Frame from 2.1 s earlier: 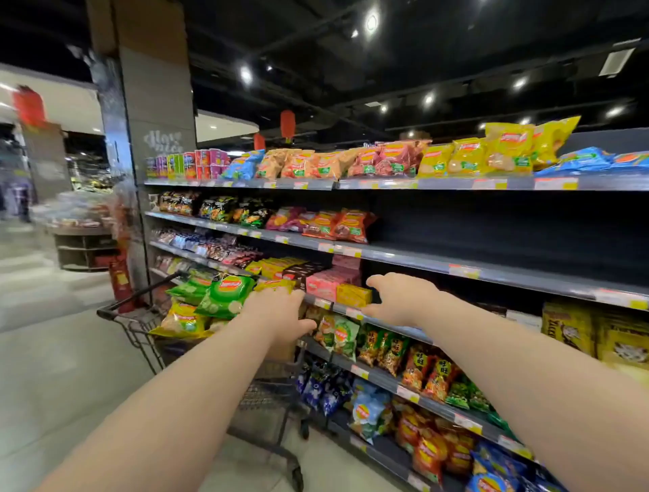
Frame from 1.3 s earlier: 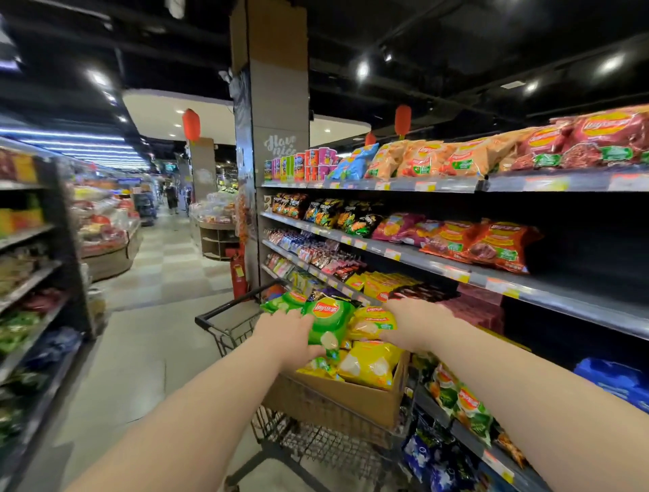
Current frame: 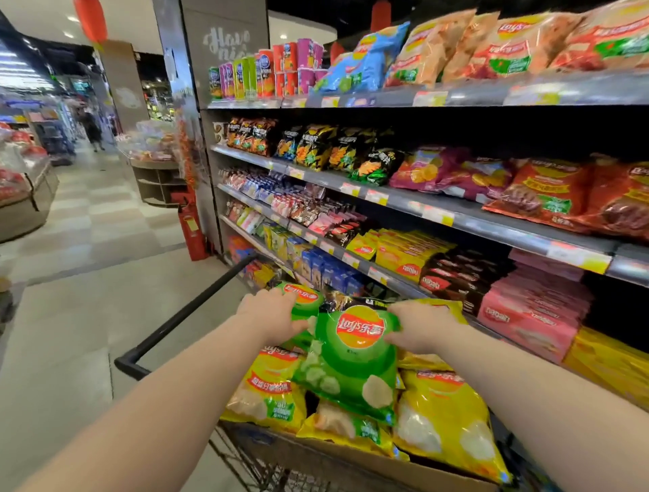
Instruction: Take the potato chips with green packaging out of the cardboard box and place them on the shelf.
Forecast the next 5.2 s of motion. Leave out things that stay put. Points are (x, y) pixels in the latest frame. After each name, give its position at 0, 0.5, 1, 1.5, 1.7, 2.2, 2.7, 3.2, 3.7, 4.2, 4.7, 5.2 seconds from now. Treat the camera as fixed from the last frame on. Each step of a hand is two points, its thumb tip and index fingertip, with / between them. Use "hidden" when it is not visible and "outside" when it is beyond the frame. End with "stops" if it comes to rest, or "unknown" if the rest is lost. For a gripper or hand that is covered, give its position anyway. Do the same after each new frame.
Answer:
green Lay's chip bag: (352, 355) (352, 355) (353, 350) (350, 349) (348, 344) (381, 318) (596, 378) outside outside outside outside outside
green Lay's chip bag: (299, 312) (299, 312) (294, 314) (292, 316) (292, 313) (319, 273) (462, 283) outside outside outside outside outside
left hand: (311, 319)/(295, 288) (307, 304)/(291, 280) (291, 305)/(270, 296) (288, 303)/(274, 311) (288, 303)/(273, 299) (312, 269)/(301, 246) (449, 279)/(428, 245) outside outside outside outside outside
right hand: (379, 332)/(387, 306) (373, 326)/(387, 296) (357, 337)/(390, 334) (358, 344)/(388, 338) (358, 337)/(386, 330) (392, 316)/(423, 312) (621, 380)/outside outside outside outside outside outside

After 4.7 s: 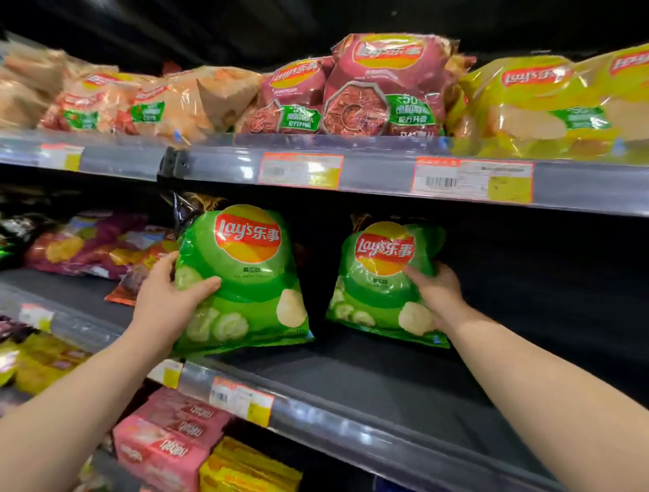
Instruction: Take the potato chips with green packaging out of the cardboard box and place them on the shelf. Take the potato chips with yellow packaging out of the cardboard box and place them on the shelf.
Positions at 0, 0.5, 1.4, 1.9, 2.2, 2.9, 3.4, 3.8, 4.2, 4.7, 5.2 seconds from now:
green Lay's chip bag: (387, 279) (362, 278) (352, 271) stops
green Lay's chip bag: (241, 276) (254, 275) (386, 293) (451, 295) (438, 292) (438, 292) (433, 294) stops
left hand: (228, 280)/(196, 253) (237, 280)/(218, 254) (367, 290)/(349, 262) (409, 301)/(382, 270) (381, 309)/(359, 272) (372, 318)/(358, 275) (359, 349)/(344, 296) (320, 411)/(308, 333) outside unknown
right hand: (399, 266)/(411, 265) (371, 272)/(382, 270) (411, 286)/(418, 276) (467, 292)/(482, 280) (453, 294)/(470, 283) (434, 289)/(451, 256) (383, 337)/(398, 297) (349, 402)/(371, 349) outside unknown

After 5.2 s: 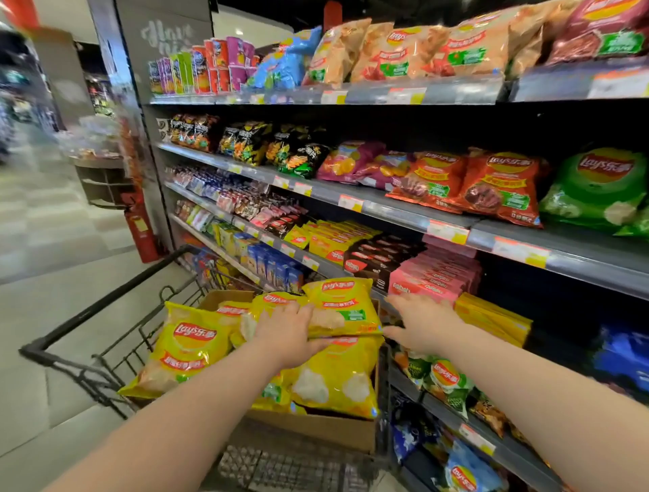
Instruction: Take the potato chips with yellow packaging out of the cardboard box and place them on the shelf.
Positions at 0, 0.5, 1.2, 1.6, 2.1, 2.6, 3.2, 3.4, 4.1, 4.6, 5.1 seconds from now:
yellow Lay's chip bag with red banner: (342, 306) (331, 302) (346, 320) (345, 317) (344, 312) (340, 288) (398, 275) (467, 289) outside outside outside
yellow Lay's chip bag with black top: (274, 314) (274, 314) (275, 324) (274, 327) (275, 321) (266, 294) (298, 269) (349, 275) outside outside outside
left hand: (330, 337)/(312, 297) (269, 313)/(260, 284) (272, 301)/(250, 298) (273, 302)/(249, 306) (271, 300)/(250, 301) (259, 278)/(245, 272) (294, 255)/(276, 243) (346, 260)/(325, 240) outside outside outside
right hand: (379, 325)/(385, 293) (333, 301)/(345, 283) (340, 293)/(360, 287) (330, 284)/(358, 295) (336, 288)/(348, 289) (333, 270)/(345, 267) (395, 257)/(417, 250) (474, 274)/(497, 263) unknown

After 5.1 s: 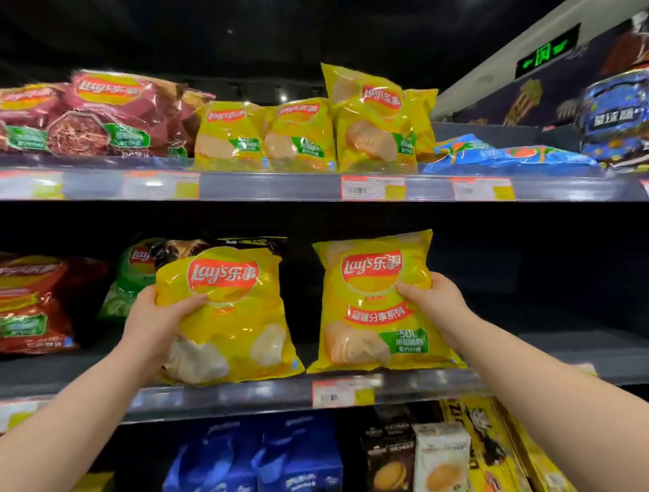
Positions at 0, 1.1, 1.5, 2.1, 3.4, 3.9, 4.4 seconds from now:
yellow Lay's chip bag with red banner: (380, 302) (325, 277) (334, 276) stops
yellow Lay's chip bag with black top: (225, 309) (245, 292) (282, 281) (386, 274) (397, 276) (416, 271) hidden
left hand: (208, 294)/(184, 286) (215, 283)/(182, 276) (253, 274)/(233, 267) (379, 260)/(344, 252) (348, 305)/(342, 261) (347, 299)/(328, 267) (136, 468)/(84, 405)
right hand: (391, 284)/(403, 279) (331, 272)/(339, 265) (340, 258)/(350, 248) (396, 269)/(396, 256) (405, 273)/(419, 253) (379, 281)/(370, 254) (189, 404)/(168, 350)

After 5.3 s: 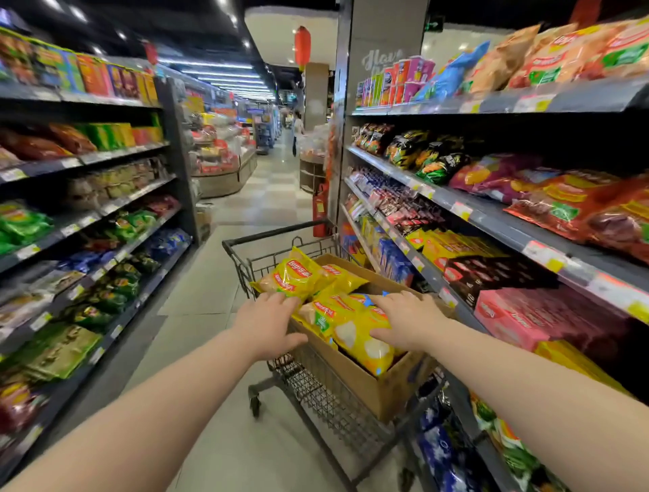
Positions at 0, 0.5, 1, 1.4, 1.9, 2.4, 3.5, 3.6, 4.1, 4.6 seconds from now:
yellow Lay's chip bag with black top: (365, 337) (365, 337) (365, 337) (375, 334) (379, 340) (378, 330) (431, 315) (454, 336) outside hidden
yellow Lay's chip bag with red banner: (324, 314) (324, 314) (324, 314) (332, 314) (331, 319) (331, 315) (381, 285) (398, 297) (559, 422) outside
left hand: (311, 332)/(302, 290) (343, 290)/(337, 266) (341, 300)/(338, 280) (335, 300)/(332, 287) (334, 299)/(324, 298) (329, 294)/(325, 299) (371, 271)/(374, 267) (387, 280)/(392, 277) (540, 383)/(543, 369) outside
right hand: (366, 328)/(367, 292) (374, 299)/(376, 278) (381, 311)/(394, 296) (379, 317)/(408, 307) (384, 317)/(404, 341) (377, 307)/(396, 329) (427, 305)/(460, 317) (450, 327)/(491, 343) outside unknown

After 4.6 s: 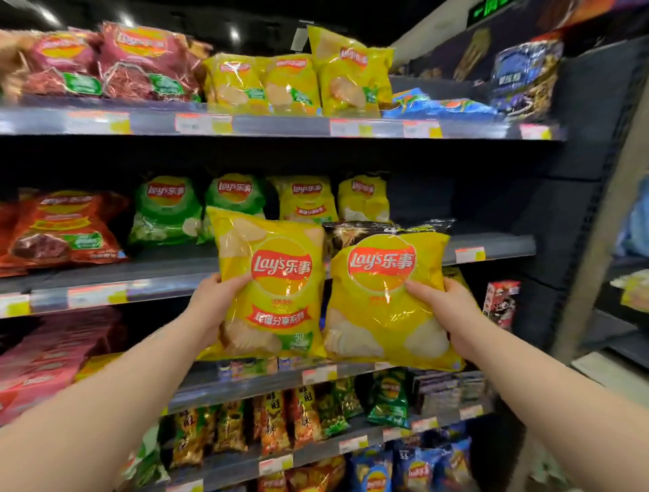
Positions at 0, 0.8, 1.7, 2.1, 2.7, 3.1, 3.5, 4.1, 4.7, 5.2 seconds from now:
yellow Lay's chip bag with black top: (387, 294) (344, 203) (319, 200) stops
yellow Lay's chip bag with red banner: (272, 286) (230, 214) (235, 214) (251, 207) (344, 201) (389, 200) (379, 201) (373, 204) (365, 204) (365, 204)
left hand: (253, 270)/(247, 271) (213, 194)/(208, 200) (226, 195)/(226, 197) (243, 190)/(244, 193) (334, 189)/(325, 192) (376, 192)/(364, 185) (340, 227)/(332, 185) (335, 229)/(328, 187) (339, 219)/(322, 194) (250, 283)/(215, 247)
right hand: (401, 282)/(413, 277) (355, 189)/(363, 195) (323, 196)/(333, 190) (324, 197)/(337, 189) (371, 187)/(361, 185) (406, 189)/(402, 186) (392, 193)/(397, 188) (383, 198)/(392, 190) (376, 200)/(371, 180) (281, 250)/(265, 222)

